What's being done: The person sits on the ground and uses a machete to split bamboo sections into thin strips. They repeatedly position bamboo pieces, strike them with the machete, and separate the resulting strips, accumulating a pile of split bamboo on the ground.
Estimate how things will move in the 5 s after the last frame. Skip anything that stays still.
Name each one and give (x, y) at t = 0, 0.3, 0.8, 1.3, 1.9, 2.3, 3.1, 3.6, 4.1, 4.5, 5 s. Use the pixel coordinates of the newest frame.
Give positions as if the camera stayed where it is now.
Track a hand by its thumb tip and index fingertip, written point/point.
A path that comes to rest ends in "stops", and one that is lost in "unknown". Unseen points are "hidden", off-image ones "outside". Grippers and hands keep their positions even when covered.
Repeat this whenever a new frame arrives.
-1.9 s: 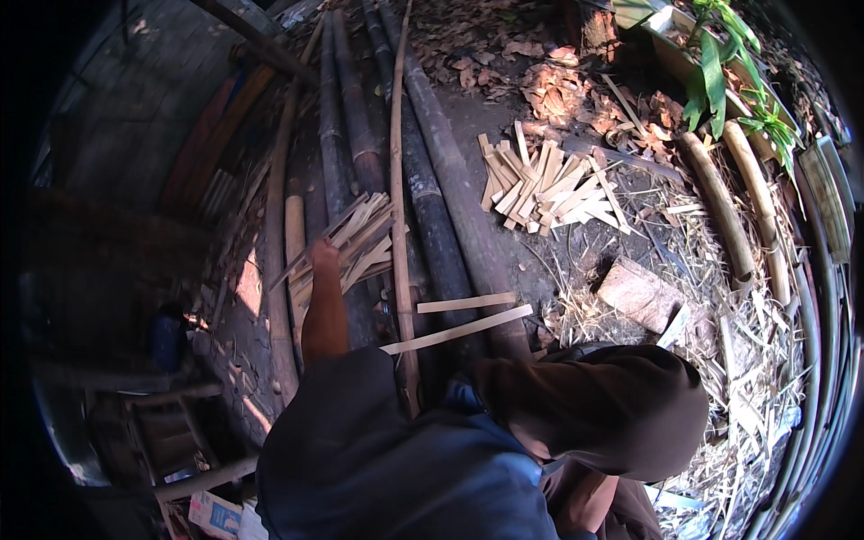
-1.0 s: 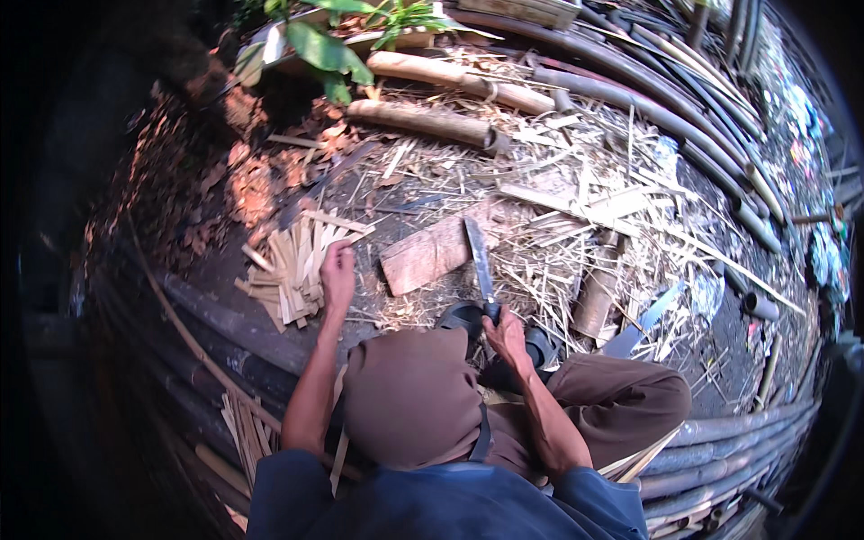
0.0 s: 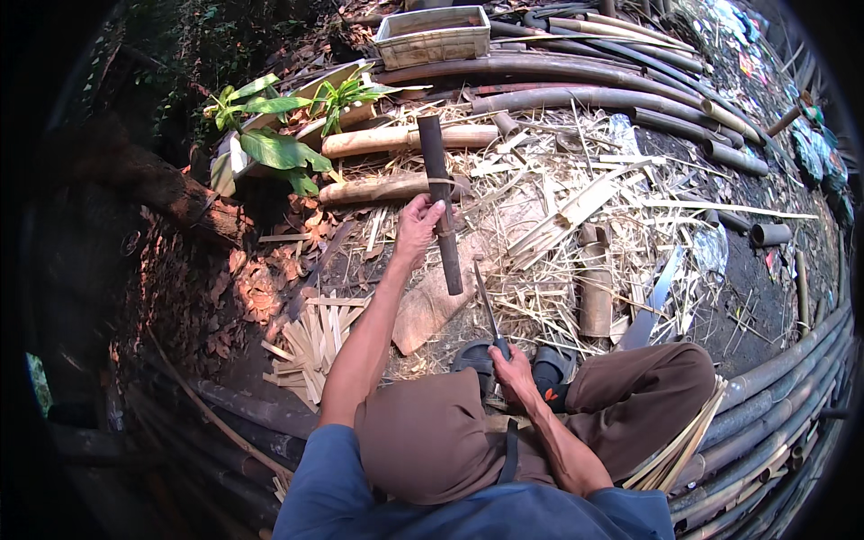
machete with black handle: (487, 308) (515, 271) (453, 205) (438, 240) (428, 224) (438, 264) (476, 226) (524, 249) (437, 284) (480, 300) (421, 298)
dark-skinned bamboo slat: (440, 205) (432, 231) (454, 249) (458, 258) (445, 258) (429, 260) (453, 239) (423, 245) (397, 266) (407, 261) (396, 274)
left hand: (446, 205)/(444, 196) (441, 225)/(438, 222) (454, 248)/(454, 236) (463, 261)/(464, 254) (402, 252)/(396, 225) (439, 170)/(442, 153) (461, 154)/(469, 168) (384, 183)/(403, 199) (335, 231)/(359, 247) (337, 225)/(359, 242) (323, 247)/(354, 259)
right hand: (492, 347)/(494, 356) (518, 330)/(523, 336) (499, 291)/(494, 275) (506, 302)/(510, 270) (474, 301)/(479, 276) (461, 306)/(466, 293) (502, 265)/(503, 253) (536, 288)/(544, 281) (456, 326)/(461, 329) (478, 330)/(484, 335) (449, 331)/(452, 333)

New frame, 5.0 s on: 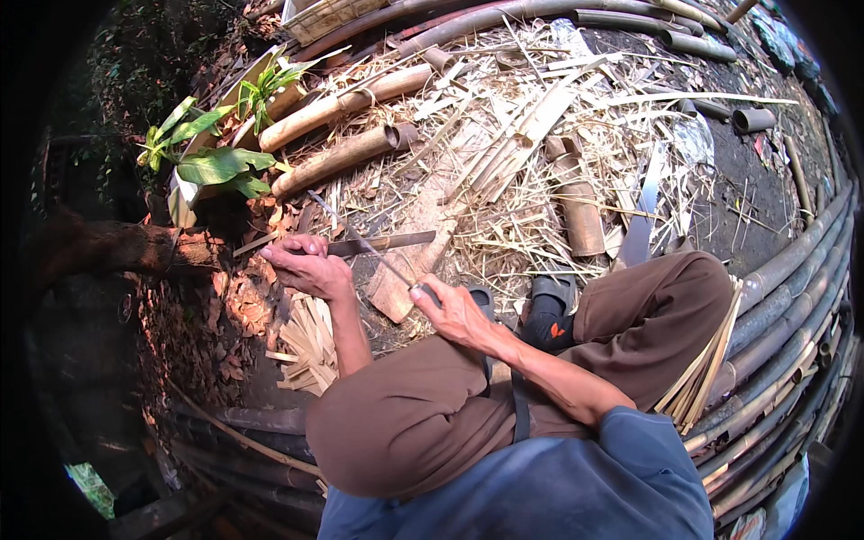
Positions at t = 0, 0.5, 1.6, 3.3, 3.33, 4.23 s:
machete with black handle: (385, 263) (454, 243) (450, 249) (446, 250) (444, 249) (437, 244)
dark-skinned bamboo slat: (358, 246) (364, 245) (360, 228) (362, 244) stops
left hand: (261, 250)/(298, 249) (261, 253)/(297, 247) (279, 221)/(297, 223) (275, 256)/(299, 247) (274, 254)/(299, 247) (278, 266)/(312, 276)
right hand: (424, 290)/(429, 290) (468, 272)/(478, 280) (470, 279)/(479, 282) (450, 290)/(460, 295) (454, 286)/(464, 292) (448, 275)/(455, 277)

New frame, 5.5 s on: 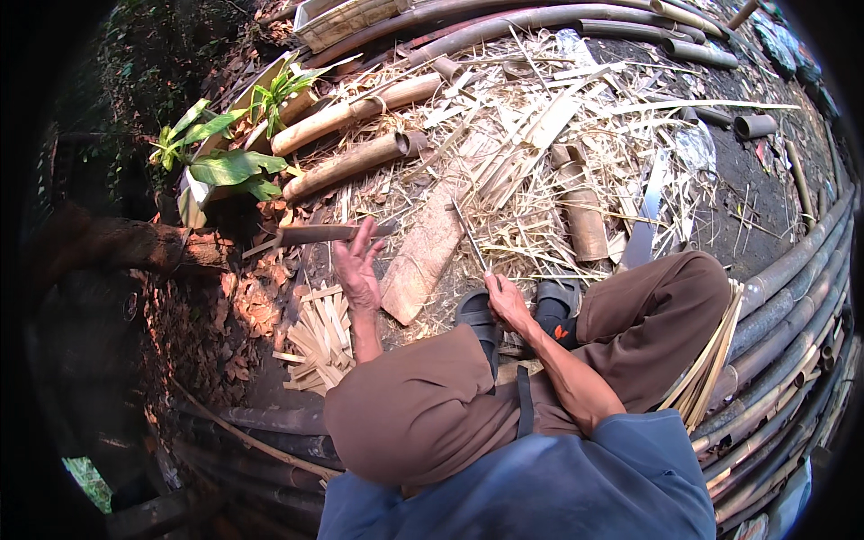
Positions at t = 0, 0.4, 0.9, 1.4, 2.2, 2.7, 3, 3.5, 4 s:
machete with black handle: (471, 243) (473, 244) (425, 258) (422, 245) (414, 253) (438, 259) (458, 256) (399, 262) (439, 264)
dark-skinned bamboo slat: (335, 234) (360, 245) (376, 245) (366, 239) (380, 249) stops
left hand: (348, 239)/(351, 221) (327, 218)/(333, 217) (291, 262)/(324, 246) (273, 244)/(303, 240) (294, 244)/(315, 245) (296, 251)/(321, 260) (296, 250)/(320, 260) (305, 248)/(328, 253) (298, 245)/(323, 253)
right hand: (487, 274)/(489, 283) (483, 276)/(493, 280) (438, 287)/(444, 287) (448, 285)/(456, 289) (447, 290)/(455, 290) (459, 287)/(467, 290) (474, 286)/(482, 289) (449, 298)/(455, 296) (469, 294)/(477, 295)

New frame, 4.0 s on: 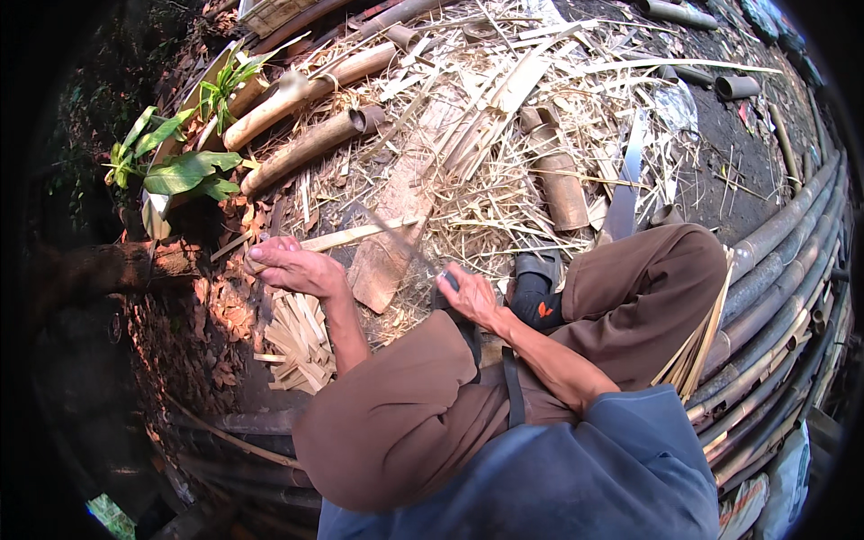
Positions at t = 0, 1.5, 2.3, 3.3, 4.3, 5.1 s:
machete with black handle: (409, 246) (372, 141) (428, 231) (417, 243) stops
dark-skinned bamboo slat: (337, 239) (402, 211) (312, 237) (334, 246) (330, 258) (362, 294)
left hand: (251, 250)/(280, 254) (403, 220)/(396, 200) (251, 240)/(266, 233) (262, 265)/(276, 264) (262, 274)/(278, 274) (335, 280)/(365, 273)
right hand: (443, 275)/(452, 275) (401, 209)/(420, 199) (453, 270)/(463, 266) (442, 266)/(450, 266) (443, 273)/(453, 269) (442, 271)/(458, 272)

